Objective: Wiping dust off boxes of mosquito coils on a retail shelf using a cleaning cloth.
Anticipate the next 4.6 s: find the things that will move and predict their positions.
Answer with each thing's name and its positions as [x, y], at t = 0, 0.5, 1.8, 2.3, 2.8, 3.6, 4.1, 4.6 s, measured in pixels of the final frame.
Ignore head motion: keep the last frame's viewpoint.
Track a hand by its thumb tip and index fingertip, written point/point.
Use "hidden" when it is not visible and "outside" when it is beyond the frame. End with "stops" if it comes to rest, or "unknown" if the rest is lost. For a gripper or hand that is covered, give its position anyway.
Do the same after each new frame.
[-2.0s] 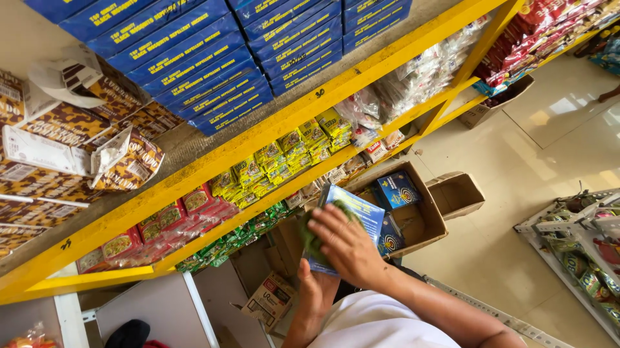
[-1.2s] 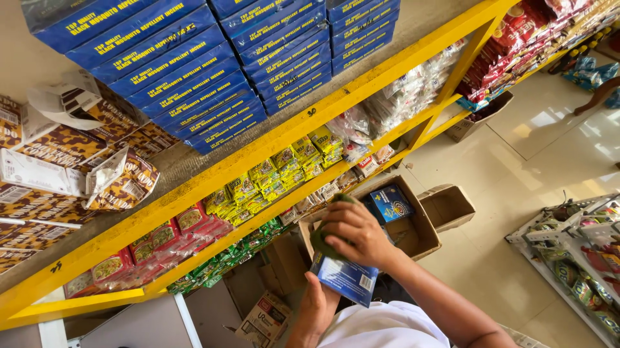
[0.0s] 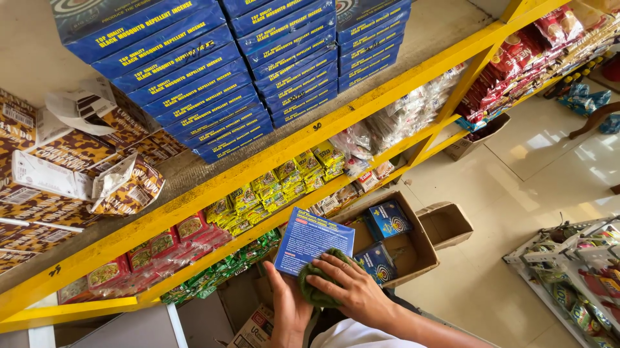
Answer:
green cleaning cloth: [322, 280] [394, 232] [335, 247] [324, 265] [319, 277] [354, 247] [323, 292] [341, 259]
blue mosquito coil box: [315, 246] [345, 208] [337, 279] [349, 251] [351, 253] [339, 285] [353, 264] [332, 281]
left hand: [266, 265]/[298, 247] [316, 271]/[287, 242] [334, 299]/[337, 280] [339, 297]/[338, 285] [334, 271]/[334, 264] [334, 312]/[342, 279] [330, 311]/[329, 296] [327, 302]/[332, 285]
right hand: [326, 297]/[309, 275] [384, 224]/[376, 212] [334, 258]/[333, 247] [315, 285]/[318, 269] [315, 296]/[314, 284] [346, 261]/[347, 243] [330, 297]/[319, 287] [340, 270]/[332, 250]

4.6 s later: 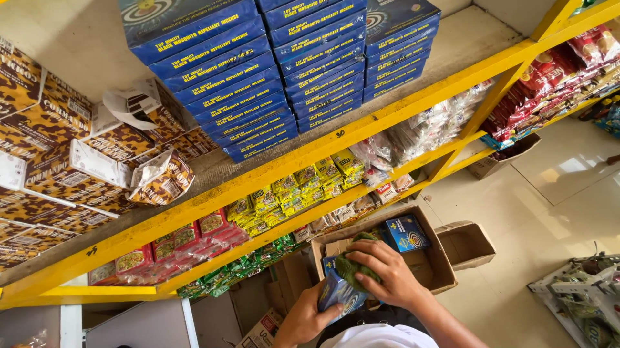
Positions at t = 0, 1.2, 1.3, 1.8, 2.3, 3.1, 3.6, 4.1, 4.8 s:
green cleaning cloth: [355, 266] [343, 269] [349, 265] [369, 263] [384, 254] [365, 237] [376, 237] [377, 238] [332, 265]
blue mosquito coil box: [344, 288] [338, 292] [339, 295] [332, 279] [350, 282] [345, 278] [337, 260] [339, 260] [348, 258]
left hand: [338, 309]/[343, 292] [338, 314]/[339, 299] [335, 313]/[338, 296] [327, 311]/[323, 292] [324, 324]/[329, 270] [338, 295]/[340, 278] [323, 288]/[320, 264] [293, 292]/[328, 259] [306, 285]/[334, 264]
right hand: [353, 277]/[346, 256] [333, 296]/[329, 274] [338, 288]/[336, 263] [363, 255]/[364, 232] [373, 257]/[369, 235] [356, 244]/[359, 219] [373, 225]/[369, 223] [375, 234]/[375, 221] [331, 282]/[322, 253]

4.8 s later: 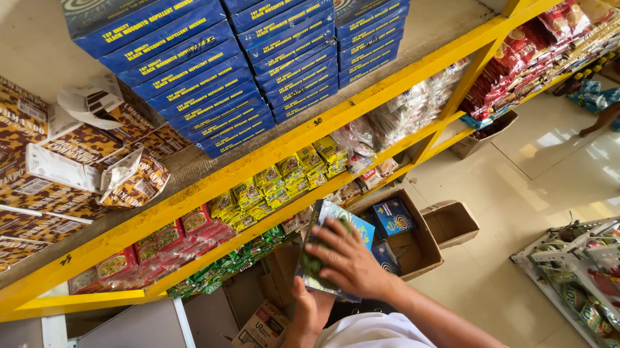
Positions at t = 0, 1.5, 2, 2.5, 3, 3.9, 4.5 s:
green cleaning cloth: [320, 256] [337, 230] [324, 261] [333, 227] [316, 264] [339, 235] [343, 240]
blue mosquito coil box: [337, 247] [344, 275] [330, 250] [340, 261] [341, 246] [353, 275] [350, 279]
left hand: [296, 278]/[323, 255] [300, 292]/[336, 264] [284, 286]/[318, 256] [299, 283]/[328, 252] [298, 278]/[326, 255] [351, 303]/[351, 277] [345, 308]/[349, 279]
right hand: [320, 274]/[309, 245] [332, 235]/[333, 222] [322, 275]/[321, 256] [336, 232]/[333, 213] [321, 273]/[312, 253] [326, 264]/[326, 261] [332, 255]/[333, 250]

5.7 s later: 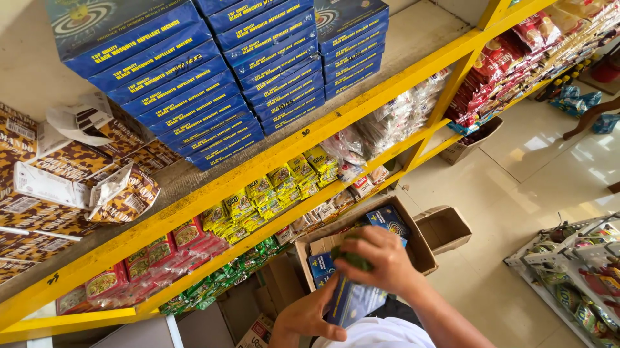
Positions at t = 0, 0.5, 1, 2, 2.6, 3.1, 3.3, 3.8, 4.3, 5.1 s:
green cleaning cloth: [353, 255] [351, 253] [340, 258] [323, 279] [361, 232] [365, 230] [346, 248] [337, 246] [340, 248] [434, 217]
blue mosquito coil box: [356, 290] [342, 289] [341, 288] [355, 276] [334, 269] [326, 246] [331, 243] [343, 241] [351, 238] [380, 219]
left hand: [344, 333]/[358, 268] [337, 304]/[339, 267] [337, 305]/[339, 269] [343, 306]/[336, 276] [328, 304]/[328, 279] [318, 282]/[312, 255] [314, 274]/[316, 250] [314, 273]/[328, 254] [317, 267]/[330, 237] [323, 240]/[349, 216]
right hand: [339, 262]/[341, 246] [341, 256]/[344, 243] [336, 265]/[336, 250] [313, 296]/[317, 279] [362, 220]/[359, 209] [362, 233]/[368, 217] [341, 265]/[344, 245] [336, 249]/[330, 228] [340, 258]/[330, 235] [429, 224]/[417, 184]

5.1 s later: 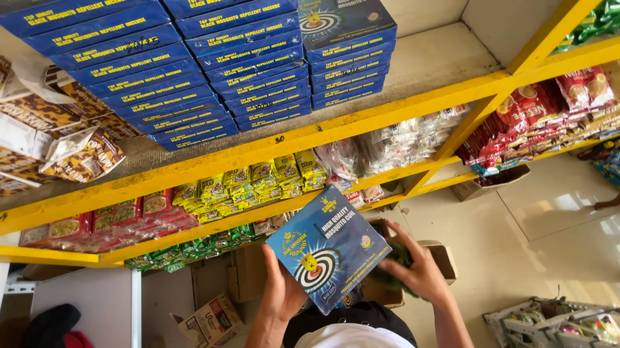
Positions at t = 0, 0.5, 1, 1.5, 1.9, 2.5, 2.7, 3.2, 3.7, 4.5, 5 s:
green cleaning cloth: [391, 263] [403, 279] [416, 203] [419, 120] [392, 91] [384, 103] [386, 100] [418, 147] [427, 177] [471, 232] [445, 283]
blue mosquito coil box: [328, 248] [349, 244] [375, 138] [366, 62] [334, 47] [339, 44] stops
left hand: [267, 248]/[305, 231] [297, 246]/[317, 226] [359, 200]/[343, 163] [351, 109]/[339, 78] [314, 87]/[298, 67] [342, 92]/[334, 60] [349, 92]/[337, 62] [344, 90]/[344, 66] [329, 97]/[331, 67] [334, 172]/[330, 155] [380, 329]/[361, 318]
right hand: [383, 267]/[388, 223] [392, 279]/[392, 237] [417, 190]/[435, 141] [407, 90]/[437, 72] [387, 74]/[409, 40] [384, 92]/[413, 39] [392, 88]/[426, 40] [407, 132]/[426, 77] [418, 167]/[426, 121] [458, 231]/[436, 222] [431, 288]/[416, 280]

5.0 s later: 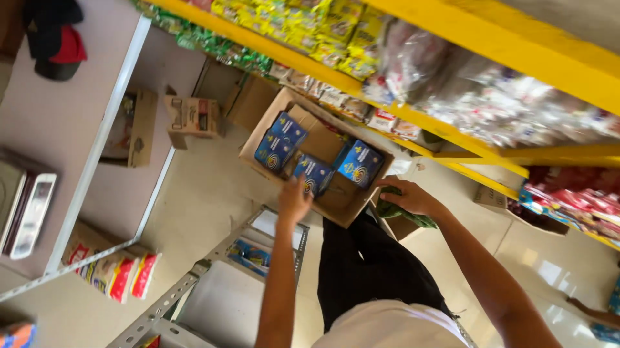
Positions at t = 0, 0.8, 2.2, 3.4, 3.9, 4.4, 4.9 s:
green cleaning cloth: [395, 206] [333, 200] [346, 200] [361, 228] [385, 218] [397, 218] [384, 208]
blue mosquito coil box: [312, 175] [304, 180] [309, 174] [393, 207] [377, 234] [382, 234] [373, 235]
left hand: [311, 194]/[304, 175] [316, 200]/[309, 193] [303, 182]/[296, 181] [369, 224]/[367, 205] [376, 248]/[378, 220] [379, 250]/[379, 219] [372, 250]/[374, 213]
right hand: [379, 198]/[374, 185] [317, 191]/[321, 170] [326, 188]/[325, 183] [347, 241]/[353, 226] [392, 213]/[386, 205] [403, 212]/[395, 207] [382, 201]/[379, 198]

